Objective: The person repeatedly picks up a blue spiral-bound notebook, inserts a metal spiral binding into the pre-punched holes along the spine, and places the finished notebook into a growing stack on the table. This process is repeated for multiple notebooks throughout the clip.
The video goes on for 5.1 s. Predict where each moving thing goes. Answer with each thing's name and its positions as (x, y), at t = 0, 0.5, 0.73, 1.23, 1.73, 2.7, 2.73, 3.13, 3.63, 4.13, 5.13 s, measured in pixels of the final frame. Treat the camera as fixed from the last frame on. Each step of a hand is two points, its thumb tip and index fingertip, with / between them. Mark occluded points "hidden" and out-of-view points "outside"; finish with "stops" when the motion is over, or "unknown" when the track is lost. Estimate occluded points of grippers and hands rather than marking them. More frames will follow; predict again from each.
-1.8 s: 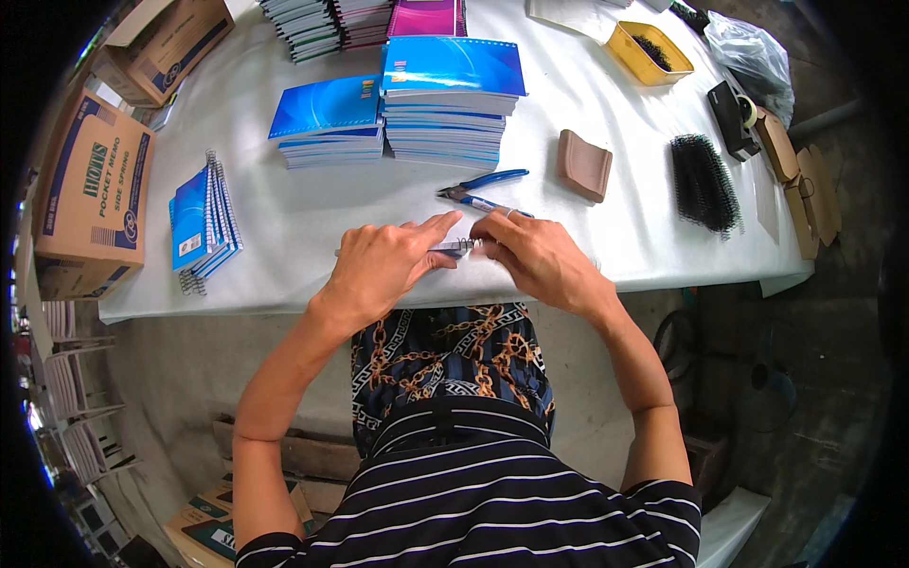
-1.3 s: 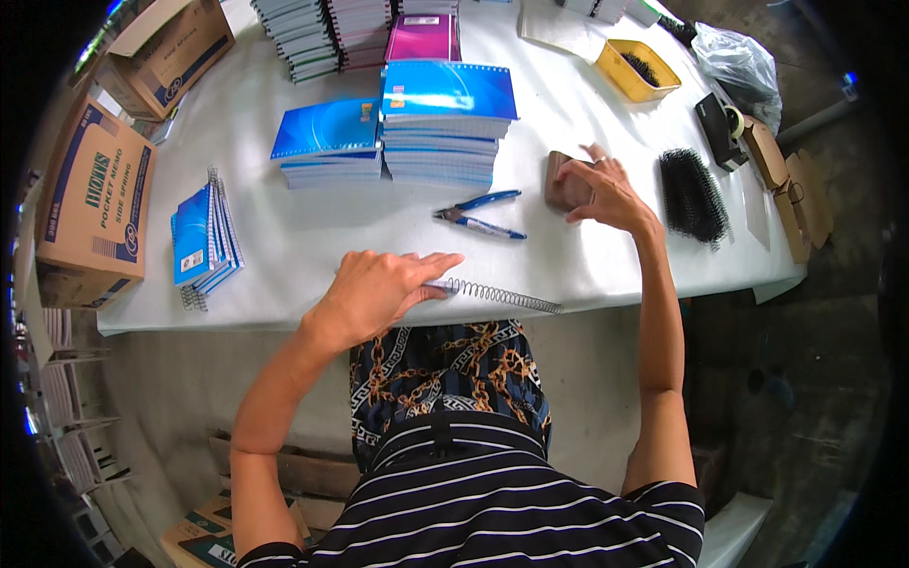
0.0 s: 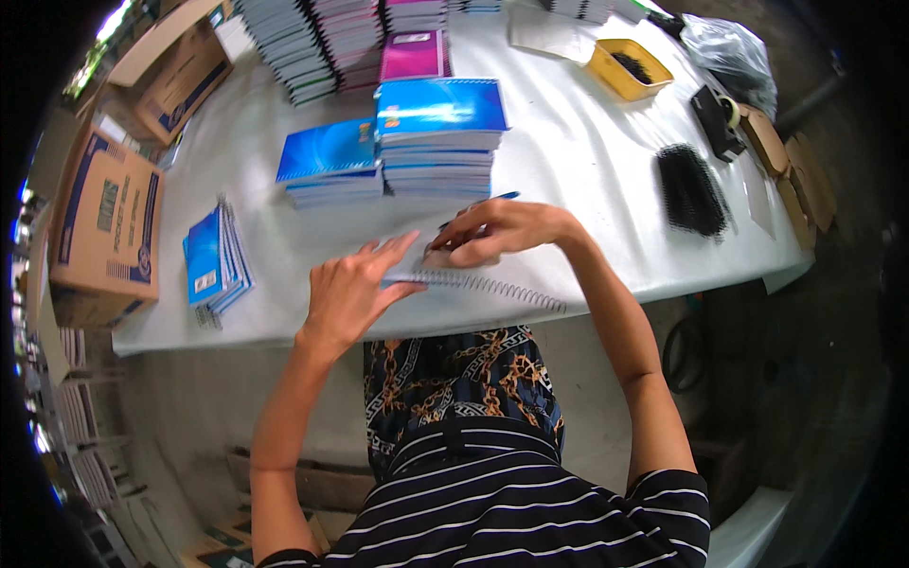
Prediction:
blue pocket notebook: (386, 280) (424, 266) (427, 266) (435, 268) (442, 266) (441, 252) (441, 252) (431, 234) (369, 228) (178, 222) (200, 262)
blue pocket notebook: (328, 149) (328, 149) (328, 149) (328, 149) (328, 149) (328, 149) (328, 149) (328, 149) (328, 149) (328, 149) (181, 237)
brown curved pad: (462, 253) (456, 240) (452, 231) (444, 248) (422, 237) (576, 197) stops
blue-handled cutting pliers: (490, 204) (490, 204) (490, 204) (490, 204) (490, 204) (490, 204) (477, 220) (409, 299) (391, 312) (466, 229) (466, 229)
metal spiral coil: (490, 285) (485, 259) (479, 259) (478, 268) (456, 261) (441, 238) (441, 238) (430, 225) (380, 221) (160, 215) (183, 279)
left hand: (419, 290)/(416, 229) (421, 274)/(379, 186) (415, 270)/(362, 193) (413, 272)/(384, 204) (410, 269)/(367, 198) (399, 275)/(404, 217) (400, 275)/(405, 219) (407, 264)/(394, 210) (353, 271)/(336, 222) (157, 248)/(139, 216) (146, 261)/(142, 241)
right hand: (459, 262)/(441, 246) (475, 237)/(442, 234) (455, 239)/(434, 235) (456, 233)/(433, 234) (422, 240)/(418, 233) (501, 236)/(501, 200) (509, 235)/(511, 201) (435, 308)/(434, 263) (404, 297)/(408, 312) (371, 246)/(365, 213) (198, 243)/(183, 241)

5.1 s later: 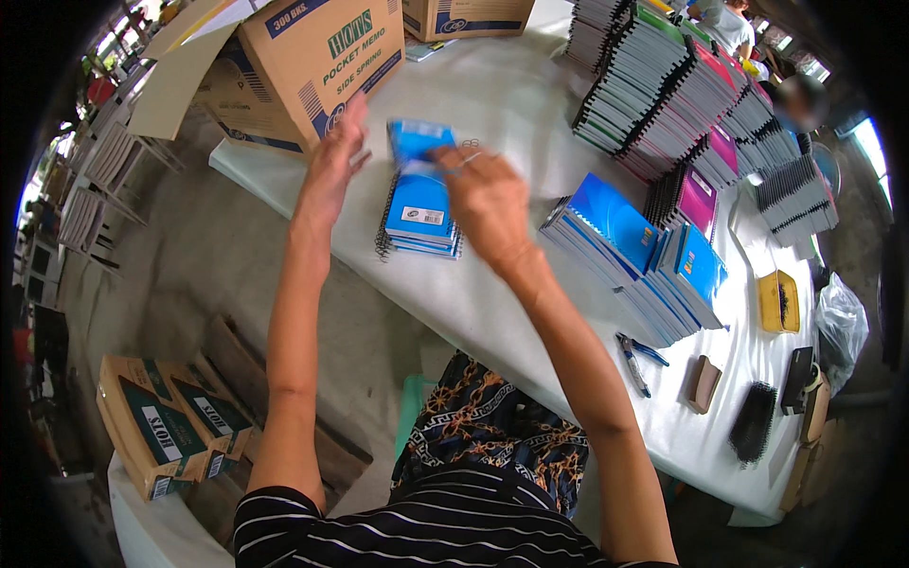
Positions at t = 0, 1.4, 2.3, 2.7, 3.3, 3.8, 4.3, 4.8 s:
blue pocket notebook: (423, 146) (588, 358) (586, 355) (586, 353) (583, 344) (584, 348) (584, 347) (591, 350)
left hand: (364, 128)/(361, 102) (582, 364)/(610, 300) (607, 372)/(650, 351) (606, 369)/(648, 348) (611, 368)/(645, 341) (612, 370)/(645, 343) (614, 368)/(650, 347) (616, 373)/(654, 346)
right hand: (448, 175)/(438, 159) (597, 373)/(612, 366) (745, 388)/(746, 387) (737, 388)/(745, 384) (740, 358)/(743, 352) (757, 374)/(753, 379) (779, 368)/(780, 366) (732, 389)/(740, 379)

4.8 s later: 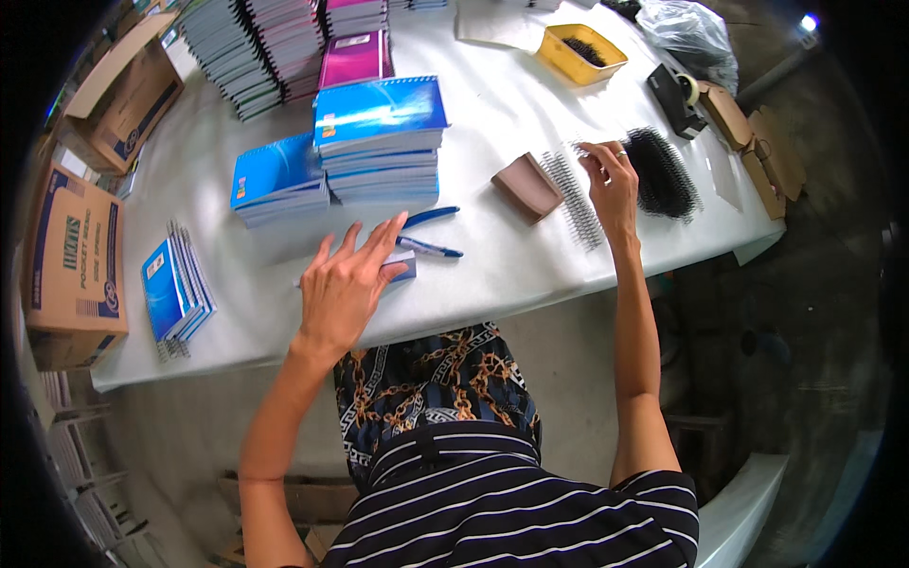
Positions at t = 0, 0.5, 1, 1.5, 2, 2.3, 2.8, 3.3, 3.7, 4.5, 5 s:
blue pocket notebook: (359, 273) (357, 272) (355, 273) (353, 304) (350, 309) (361, 299) (358, 289) (360, 280) (366, 277) (368, 272) (356, 282)
brown curved pad: (527, 187) (527, 187) (527, 187) (522, 190) (434, 277) (437, 272) (413, 253) (399, 246) (392, 246) (499, 189) (509, 193)
metal spiral coil: (594, 177) (459, 241) (463, 248) (442, 297) (455, 313) (453, 293) (418, 279) (396, 270) (387, 273) (377, 255) (357, 269)
left hand: (402, 269)/(407, 214) (404, 267)/(405, 213) (402, 267)/(404, 214) (395, 311)/(412, 267) (383, 317)/(388, 250) (385, 301)/(385, 237) (378, 295)/(363, 229) (363, 283)/(299, 206) (360, 277)/(309, 213) (331, 285)/(349, 225) (334, 298)/(350, 243)
right hand: (580, 165)/(577, 150) (442, 256)/(430, 239) (437, 257)/(433, 242) (527, 208)/(495, 194) (456, 290)/(430, 274) (466, 260)/(433, 251) (421, 260)/(398, 248) (403, 247)/(391, 240) (400, 236)/(392, 228) (491, 209)/(490, 184) (370, 261)/(359, 253)

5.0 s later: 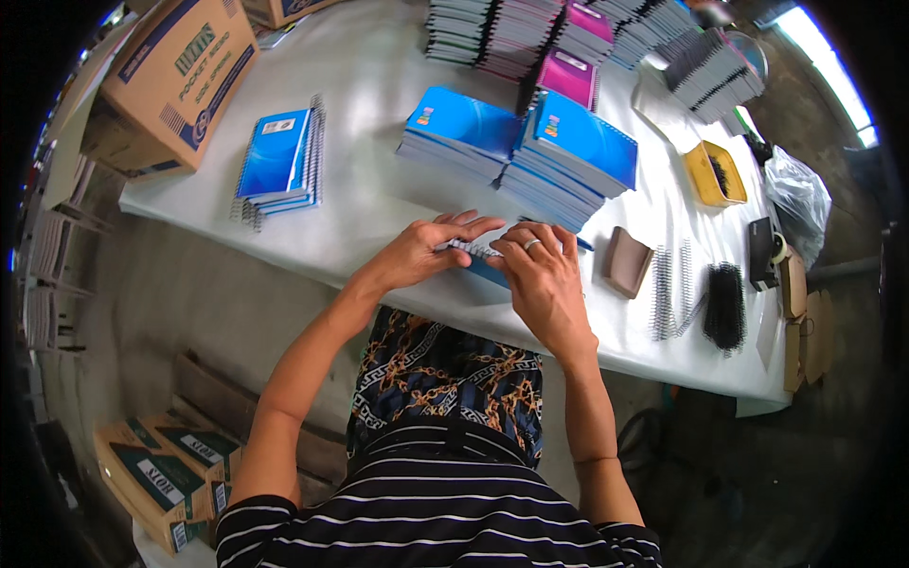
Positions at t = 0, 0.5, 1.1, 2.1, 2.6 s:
blue pocket notebook: (493, 266) (453, 238) (460, 229) (280, 147) (280, 147)
blue pocket notebook: (463, 124) (463, 124) (463, 124) (462, 122) (488, 231)
blue-handled cutting pliers: (568, 240) (556, 249) (496, 298) (553, 255) (553, 255)
metal spiral coil: (497, 256) (475, 247) (484, 233) (308, 142) (308, 142)
left hand: (470, 269)/(494, 228) (460, 291)/(460, 235) (467, 271)/(464, 215) (353, 190)/(339, 128) (451, 211)/(464, 181)
right hand: (511, 256)/(506, 243) (541, 263)/(565, 240) (483, 306)/(490, 278) (466, 152)/(468, 136) (506, 260)/(536, 222)

